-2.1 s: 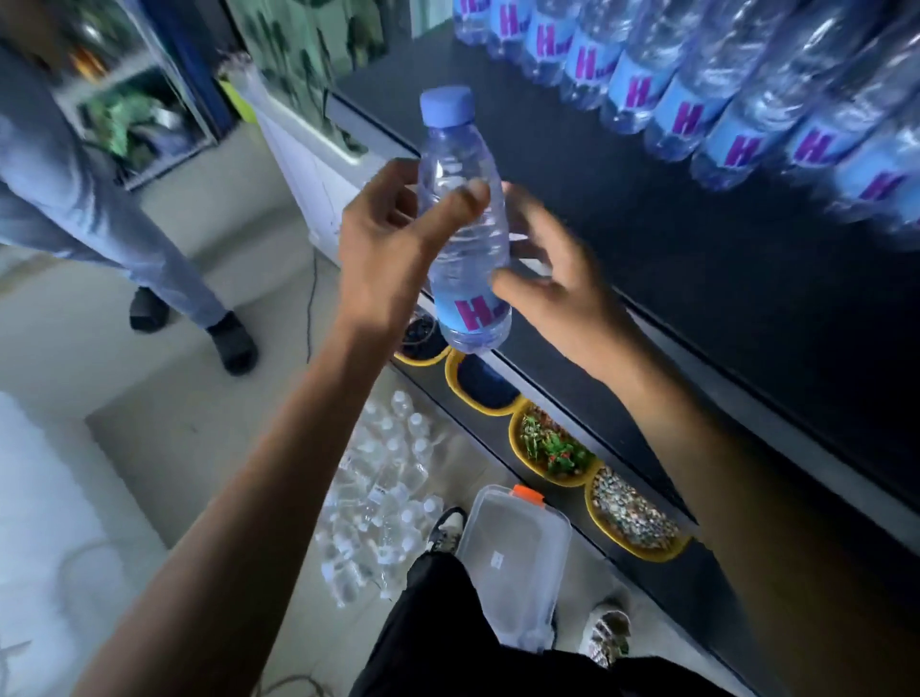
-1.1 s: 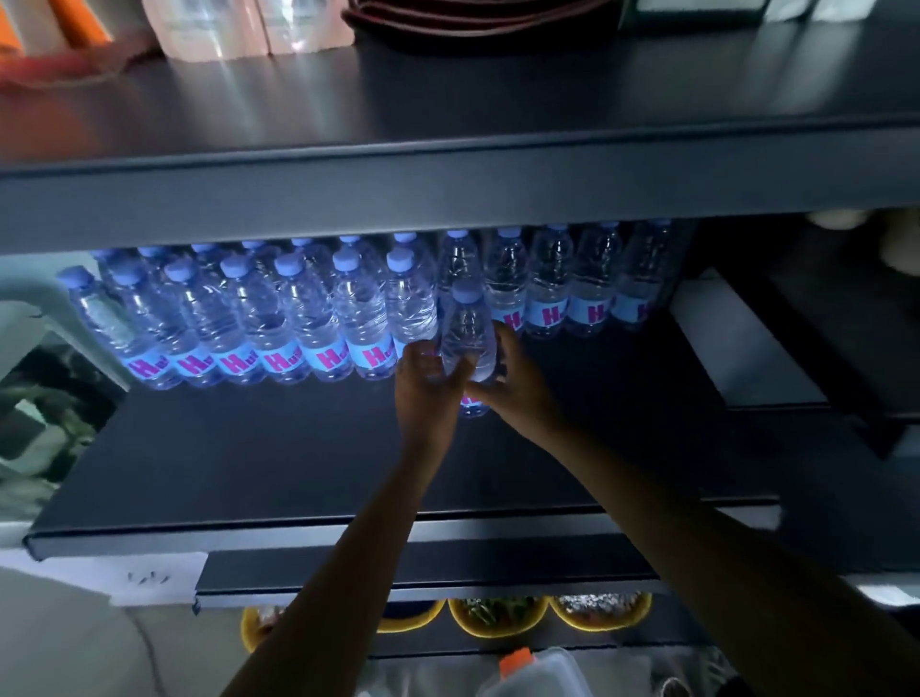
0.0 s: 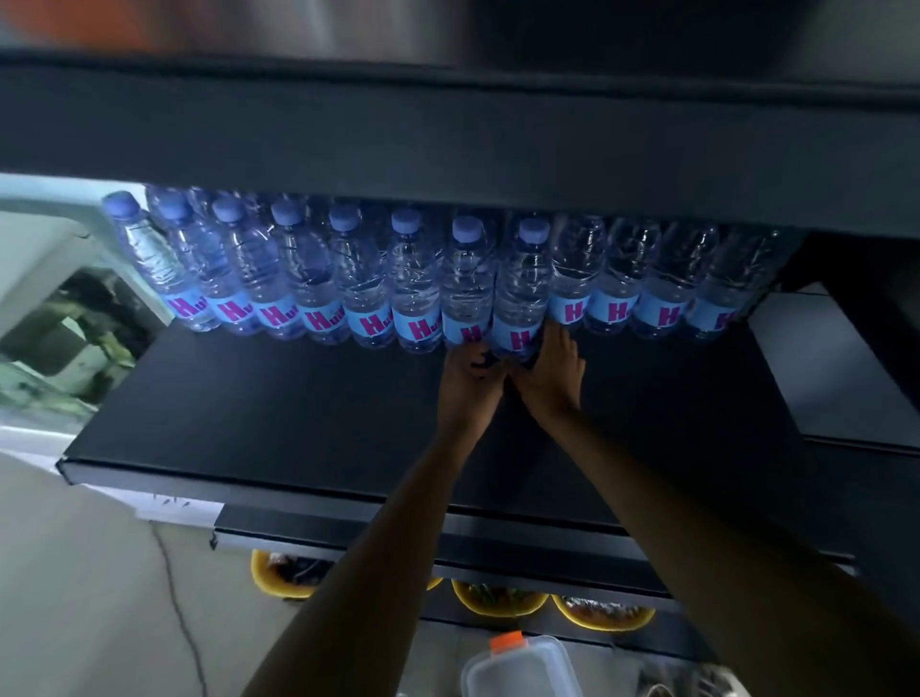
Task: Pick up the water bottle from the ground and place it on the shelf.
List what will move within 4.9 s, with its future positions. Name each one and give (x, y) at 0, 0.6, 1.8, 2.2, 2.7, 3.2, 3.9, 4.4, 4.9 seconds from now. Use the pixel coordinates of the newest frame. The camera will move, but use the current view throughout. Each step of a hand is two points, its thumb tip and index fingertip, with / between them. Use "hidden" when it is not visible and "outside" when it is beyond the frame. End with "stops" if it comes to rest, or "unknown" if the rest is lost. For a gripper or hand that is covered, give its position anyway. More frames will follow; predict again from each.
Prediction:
white-capped clear water bottle: hidden hidden outside outside outside outside (343, 499) (575, 391) (578, 372)
white-capped clear water bottle: hidden hidden outside outside outside outside (437, 513) (654, 414) (668, 397)
left hand: (508, 363)/(511, 360) (503, 396)/(489, 374) outside outside outside outside (326, 487)/(286, 442) (611, 367)/(576, 341) (600, 420)/(570, 359)
right hand: (506, 357)/(536, 320) (514, 383)/(551, 350) outside outside outside outside/(320, 685) (440, 466)/(428, 430) (644, 376)/(657, 339) (638, 328)/(675, 316)

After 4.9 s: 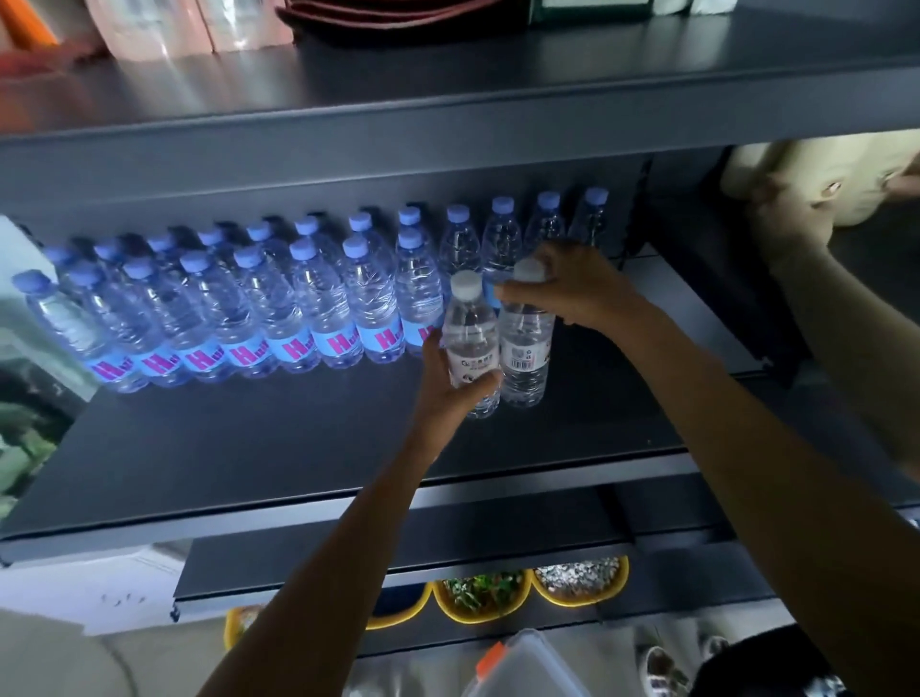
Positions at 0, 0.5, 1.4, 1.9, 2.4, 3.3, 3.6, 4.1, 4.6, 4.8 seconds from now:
white-capped clear water bottle: (471, 345) (465, 340) (460, 339) (463, 332) (468, 300) (464, 285) stops
white-capped clear water bottle: (526, 338) (515, 332) (512, 339) (518, 337) (525, 300) (511, 278) (511, 279) (510, 280) (510, 280) hidden
left hand: (495, 378)/(463, 336) (486, 395)/(464, 374) (481, 391)/(454, 365) (484, 387)/(456, 371) (481, 351)/(459, 353) (472, 335)/(456, 356) (474, 336)/(458, 358) (470, 396)/(455, 386) (364, 680)/(365, 690) outside
right hand: (494, 291)/(524, 280) (496, 320)/(507, 265) (521, 331)/(521, 292) (511, 390)/(540, 350) (506, 365)/(539, 343) (503, 342)/(527, 318) (500, 346)/(529, 319) (519, 342)/(544, 324) (476, 489)/(467, 465) (437, 668)/(420, 646)

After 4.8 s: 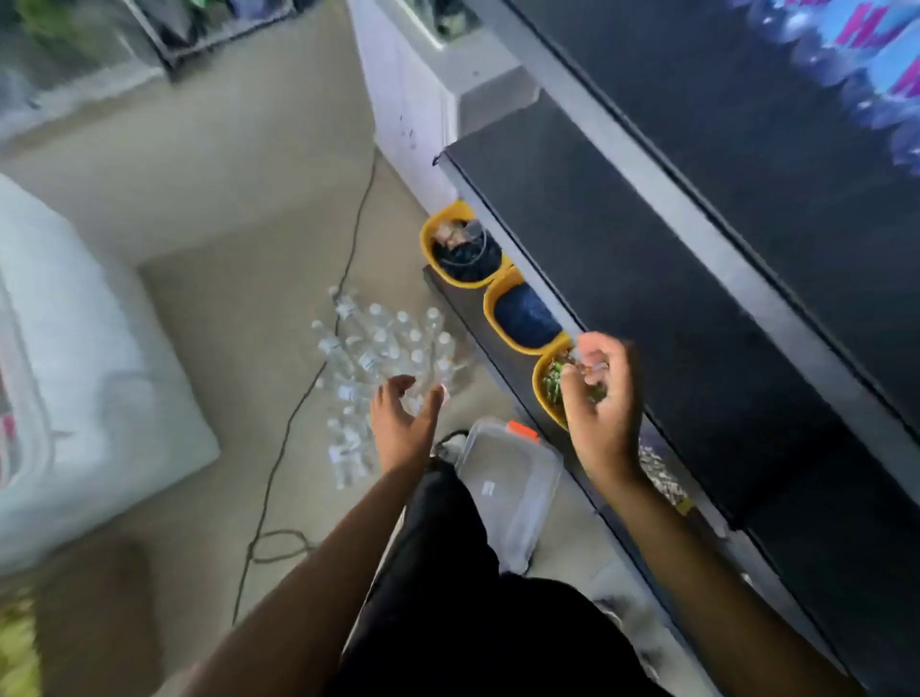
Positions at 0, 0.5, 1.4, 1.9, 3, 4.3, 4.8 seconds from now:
white-capped clear water bottle: hidden (404, 432) (410, 412) (397, 360) outside outside outside
white-capped clear water bottle: hidden (427, 367) (437, 368) (431, 348) outside outside outside
left hand: (438, 386)/(418, 386) (415, 440)/(386, 431) (420, 410)/(411, 407) (407, 348)/(396, 350) outside outside outside
right hand: (571, 367)/(578, 343) (450, 427)/(456, 409) (438, 372)/(441, 359) (435, 355)/(437, 337) outside outside outside

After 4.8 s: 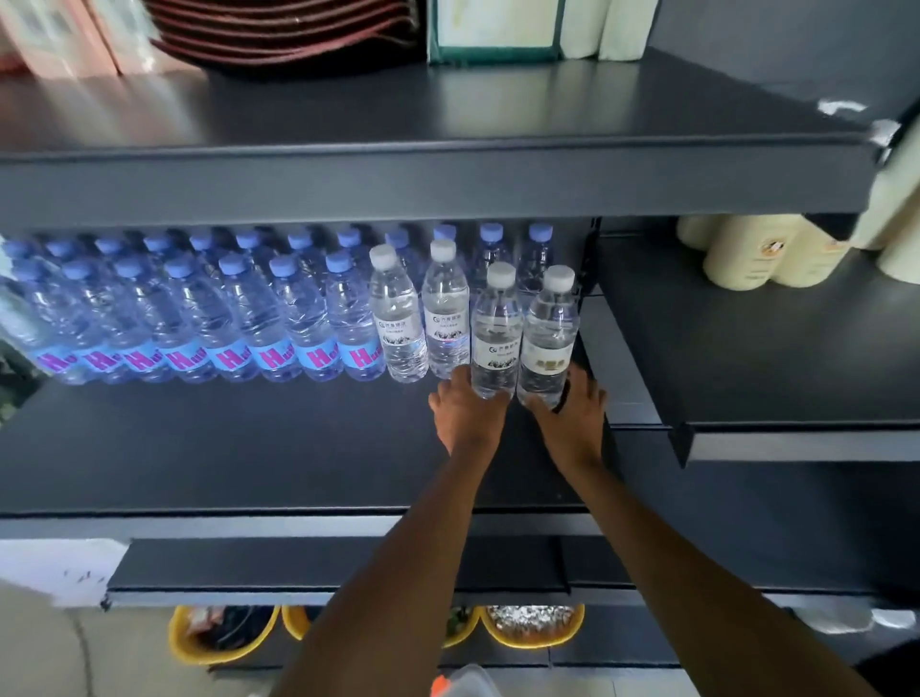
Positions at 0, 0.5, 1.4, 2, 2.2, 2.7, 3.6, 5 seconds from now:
white-capped clear water bottle: (496, 332) (498, 313) (493, 310) (494, 310) (492, 311) (492, 308) (496, 311) hidden
white-capped clear water bottle: (548, 339) (551, 312) (540, 303) (538, 303) (537, 305) (539, 301) (544, 305) hidden
left hand: (505, 391)/(473, 372) (500, 368)/(472, 376) (497, 364)/(471, 380) (497, 366)/(471, 381) (497, 366)/(470, 381) (497, 365)/(467, 377) (503, 372)/(482, 397) outside
right hand: (526, 396)/(561, 366) (529, 373)/(564, 350) (513, 361)/(554, 338) (519, 358)/(551, 332) (525, 363)/(548, 330) (523, 361)/(549, 328) (514, 355)/(556, 322) outside

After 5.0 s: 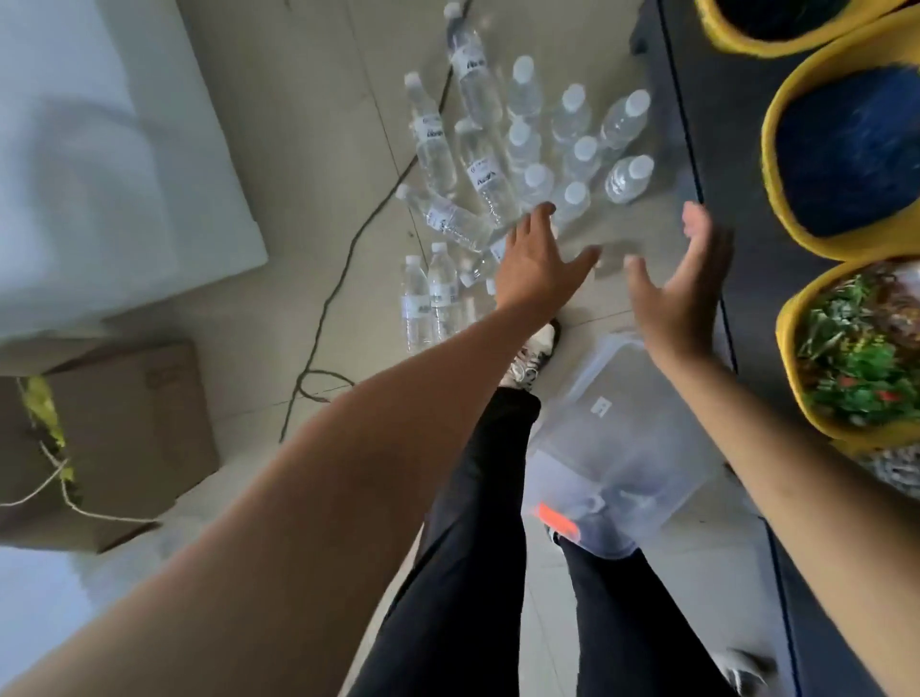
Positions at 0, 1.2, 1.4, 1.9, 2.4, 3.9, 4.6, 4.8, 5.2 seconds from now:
white-capped clear water bottle: (571, 204) (595, 163) (666, 95) hidden hidden hidden hidden hidden hidden
white-capped clear water bottle: (628, 178) (669, 174) (821, 74) hidden hidden hidden hidden hidden hidden
left hand: (594, 250)/(549, 217) (636, 150)/(595, 145) (759, 31)/(668, 40) unknown
right hand: (637, 267)/(682, 224) (637, 174)/(678, 148) (767, 57)/(828, 25) unknown

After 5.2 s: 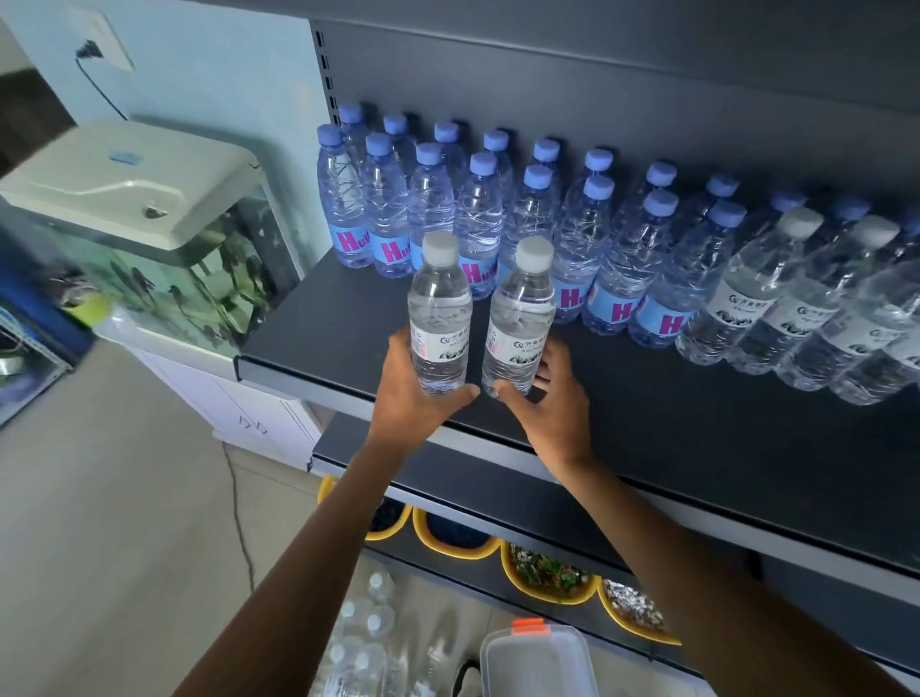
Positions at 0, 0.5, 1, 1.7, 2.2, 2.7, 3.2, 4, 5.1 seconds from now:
white-capped clear water bottle: (440, 313) (377, 273) (325, 221) (319, 218) (320, 218) (318, 224) (318, 224) hidden hidden
white-capped clear water bottle: (519, 319) (440, 283) (366, 237) (363, 225) (366, 225) (366, 232) (366, 232) hidden hidden
left hand: (474, 388)/(425, 334) (401, 333)/(362, 304) (349, 279)/(316, 250) (338, 275)/(311, 249) (345, 273)/(312, 256) (359, 291)/(288, 276) (390, 502)/(317, 489) outside outside
right hand: (495, 385)/(528, 338) (434, 348)/(453, 312) (365, 295)/(392, 267) (356, 279)/(397, 263) (353, 283)/(401, 275) (396, 361)/(407, 319) (411, 538)/(395, 491) (461, 684)/(443, 657) (449, 692)/(450, 673)

